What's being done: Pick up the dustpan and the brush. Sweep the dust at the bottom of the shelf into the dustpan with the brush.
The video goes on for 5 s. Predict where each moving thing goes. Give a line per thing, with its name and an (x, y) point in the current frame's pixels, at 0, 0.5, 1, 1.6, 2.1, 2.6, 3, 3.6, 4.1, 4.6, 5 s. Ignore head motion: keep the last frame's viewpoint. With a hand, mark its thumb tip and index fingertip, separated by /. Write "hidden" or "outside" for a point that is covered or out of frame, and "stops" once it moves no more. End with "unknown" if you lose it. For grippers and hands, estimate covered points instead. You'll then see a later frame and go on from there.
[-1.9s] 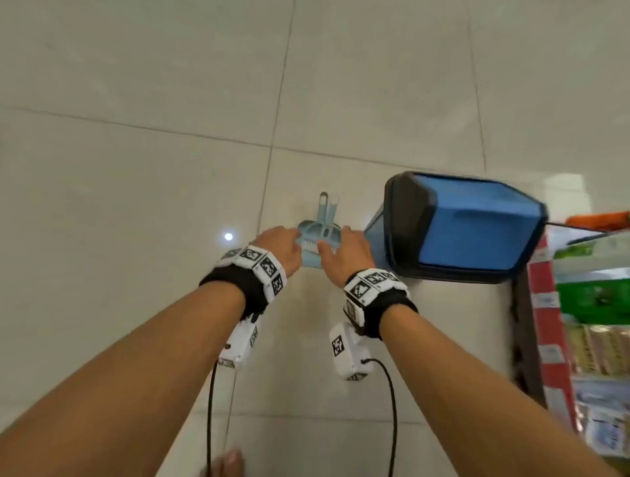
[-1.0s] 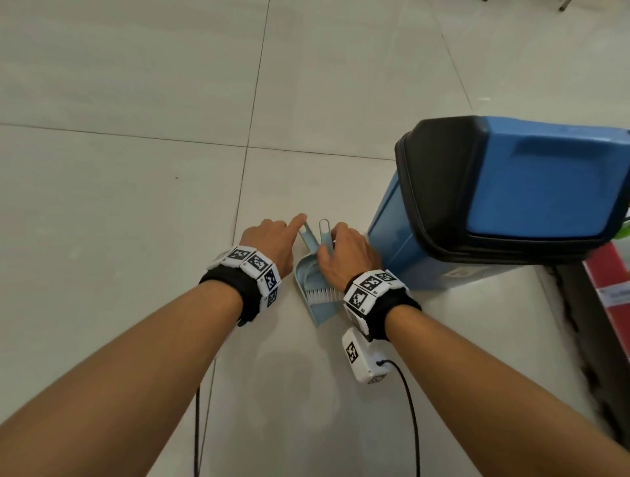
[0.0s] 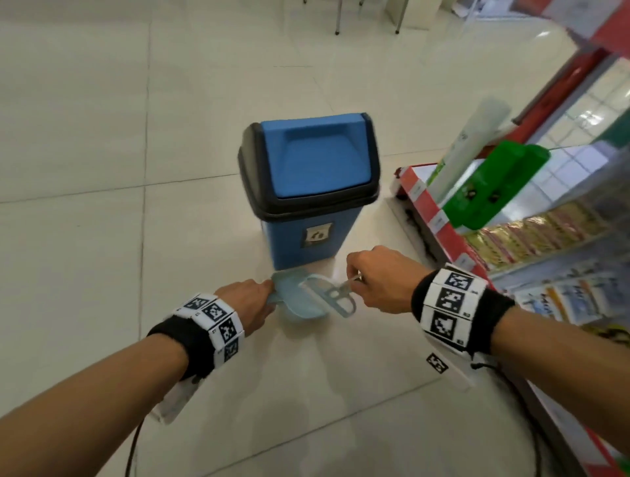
light blue dustpan: (298, 295) (382, 272) (377, 257) (371, 261) (378, 263) (375, 270) (376, 271) (377, 275) (383, 278) (380, 280) (371, 280)
small light blue hand brush: (331, 295) (417, 234) (393, 220) (399, 203) (399, 212) (407, 236) (389, 225) (406, 218) (402, 215) (412, 242) (414, 254)
left hand: (275, 302)/(268, 292) (362, 282)/(355, 271) (367, 273)/(362, 266) (361, 278)/(356, 269) (374, 282)/(366, 276) (369, 290)/(357, 284) (371, 291)/(361, 284) (371, 293)/(360, 280) (376, 296)/(364, 284) (370, 299)/(359, 287) (362, 300)/(350, 285)
right hand: (350, 279)/(352, 280) (438, 245)/(430, 233) (409, 236)/(405, 224) (405, 219)/(400, 224) (413, 226)/(407, 228) (428, 247)/(424, 255) (411, 232)/(405, 234) (415, 232)/(410, 238) (418, 225)/(415, 227) (431, 250)/(431, 250) (429, 262)/(434, 271)

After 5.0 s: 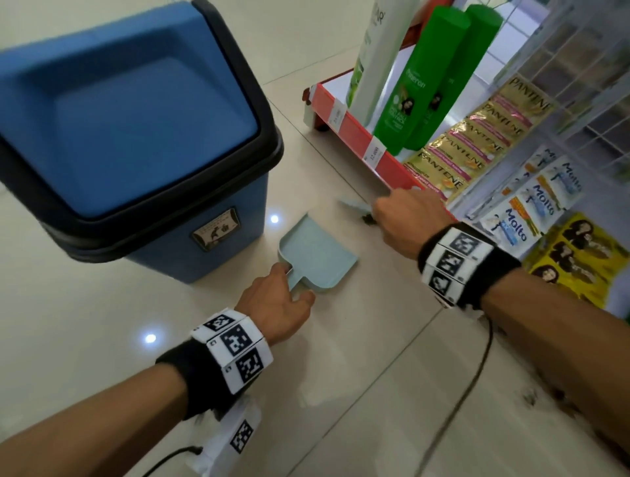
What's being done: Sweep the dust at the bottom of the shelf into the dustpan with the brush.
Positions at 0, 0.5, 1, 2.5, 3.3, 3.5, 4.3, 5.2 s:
light blue dustpan: (315, 255) (311, 261) (317, 262) (323, 280) (325, 274) (329, 274) (324, 262) (319, 262)
small light blue hand brush: (357, 207) (328, 184) (348, 201) (379, 211) (390, 227) (360, 215) (315, 157) (371, 205)
left hand: (311, 289)/(292, 270) (307, 295)/(287, 276) (310, 295)/(291, 277) (314, 314)/(294, 293) (316, 306)/(298, 286) (319, 304)/(303, 286) (312, 286)/(302, 275) (299, 287)/(295, 275)
right hand: (378, 211)/(385, 220) (353, 191)/(341, 182) (364, 194)/(367, 200) (394, 217)/(399, 220) (406, 223)/(414, 229) (381, 209)/(386, 225) (338, 158)/(338, 162) (387, 204)/(388, 200)

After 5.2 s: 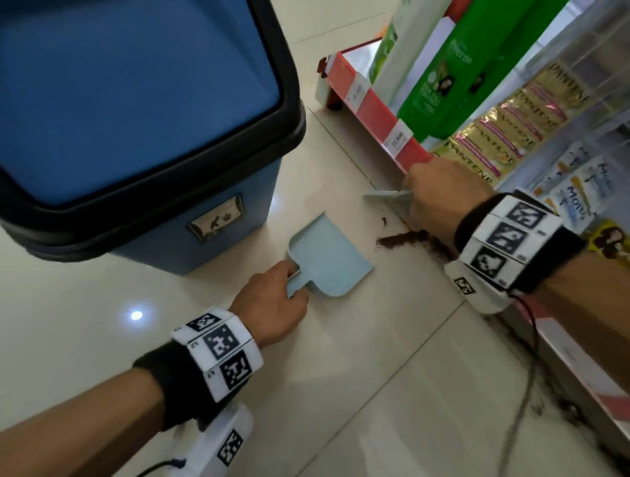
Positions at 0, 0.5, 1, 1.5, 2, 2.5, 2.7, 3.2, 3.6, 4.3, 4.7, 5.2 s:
light blue dustpan: (328, 259) (334, 263) (339, 273) (359, 294) (341, 317) (339, 331) (323, 328) (371, 304) (371, 299) (343, 266) (339, 230) (334, 248)
small light blue hand brush: (389, 198) (373, 191) (362, 187) (442, 255) (431, 276) (356, 241) (422, 300) (418, 216) (468, 301) (434, 261) (338, 124) (413, 233)
left hand: (305, 285)/(300, 271) (312, 292)/(306, 279) (322, 292)/(313, 277) (337, 315)/(328, 307) (321, 346)/(308, 353) (316, 363)/(307, 371) (302, 356)/(292, 364) (351, 326)/(342, 333) (349, 322)/(341, 323) (325, 288)/(318, 283) (328, 250)/(323, 253) (317, 270)/(313, 277)
right hand: (408, 198)/(408, 193) (396, 198)/(395, 200) (401, 195)/(381, 186) (483, 268)/(457, 251) (467, 292)/(440, 272) (400, 257)/(369, 242) (474, 326)/(441, 305) (442, 248)/(431, 226) (491, 339)/(481, 324) (458, 290)/(453, 287) (367, 145)/(359, 141) (441, 252)/(434, 250)

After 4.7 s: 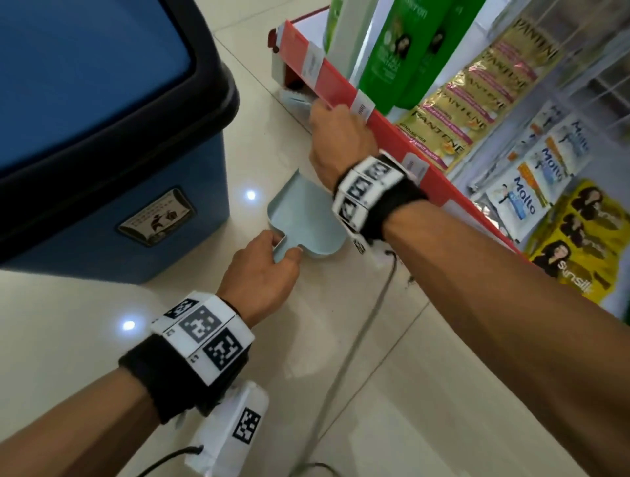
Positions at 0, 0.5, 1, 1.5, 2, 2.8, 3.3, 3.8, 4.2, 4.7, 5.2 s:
light blue dustpan: (307, 217) (304, 238) (312, 259) (335, 286) (345, 297) (353, 333) (356, 330) (393, 332) (401, 343) (418, 354) (413, 350)
small light blue hand brush: (296, 101) (388, 213) (362, 185) (399, 222) (462, 301) (447, 289) (477, 337) (474, 278) (503, 310) (497, 340) (501, 336)
left hand: (297, 240)/(294, 244) (287, 263)/(284, 271) (293, 286)/(287, 290) (311, 312)/(303, 318) (323, 320)/(312, 324) (329, 350)/(313, 364) (333, 346)/(312, 359) (366, 345)/(347, 358) (372, 352)/(353, 365) (391, 362)/(370, 371) (384, 360)/(358, 375)
right hand: (329, 122)/(322, 119) (417, 231)/(411, 230) (396, 195)/(384, 191) (441, 247)/(418, 222) (508, 317)/(479, 294) (500, 314)/(468, 285) (531, 374)/(497, 345) (507, 322)/(492, 293) (542, 361)/(530, 324) (553, 374)/(531, 350) (552, 377)/(518, 338)

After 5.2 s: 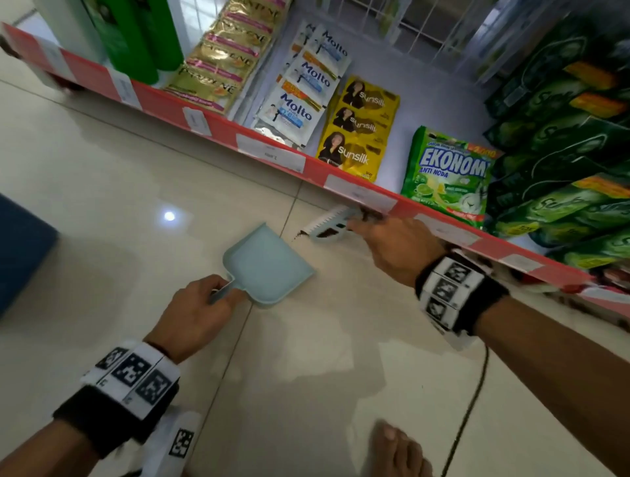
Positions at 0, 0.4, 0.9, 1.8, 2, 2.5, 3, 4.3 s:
light blue dustpan: (266, 266) (256, 279) (243, 285) (245, 268) (248, 271) (280, 270) (318, 275) (368, 291)
small light blue hand brush: (331, 223) (293, 209) (337, 240) (256, 180) (235, 178) (361, 215) (363, 234) (443, 253)
left hand: (244, 284)/(229, 306) (235, 299)/(216, 317) (218, 306)/(205, 322) (222, 282)/(206, 305) (223, 287)/(210, 308) (259, 287)/(241, 310) (296, 292)/(280, 310) (347, 307)/(335, 320)
right hand: (370, 235)/(344, 219) (334, 218)/(307, 201) (377, 243)/(348, 229) (299, 195)/(275, 176) (264, 185)/(249, 175) (397, 247)/(379, 215) (381, 261)/(369, 239) (463, 284)/(459, 262)

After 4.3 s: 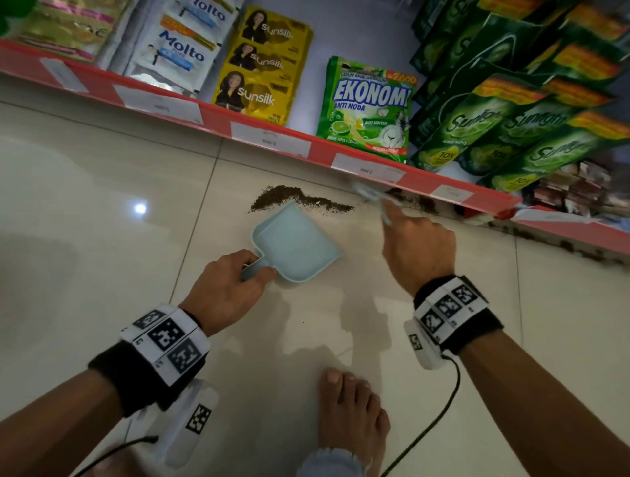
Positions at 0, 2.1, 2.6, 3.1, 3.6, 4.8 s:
light blue dustpan: (293, 244) (286, 251) (269, 250) (268, 248) (256, 247) (210, 249)
small light blue hand brush: (372, 196) (424, 213) (384, 217) (354, 216) (341, 185) (267, 167)
left hand: (273, 264)/(262, 278) (267, 275)/(258, 290) (250, 275)/(240, 290) (248, 272)/(237, 287) (235, 272)/(225, 285) (187, 277)/(179, 296)
right hand: (394, 225)/(389, 202) (435, 232)/(431, 234) (402, 237)/(401, 244) (363, 232)/(367, 250) (355, 203)/(347, 191) (284, 185)/(275, 165)

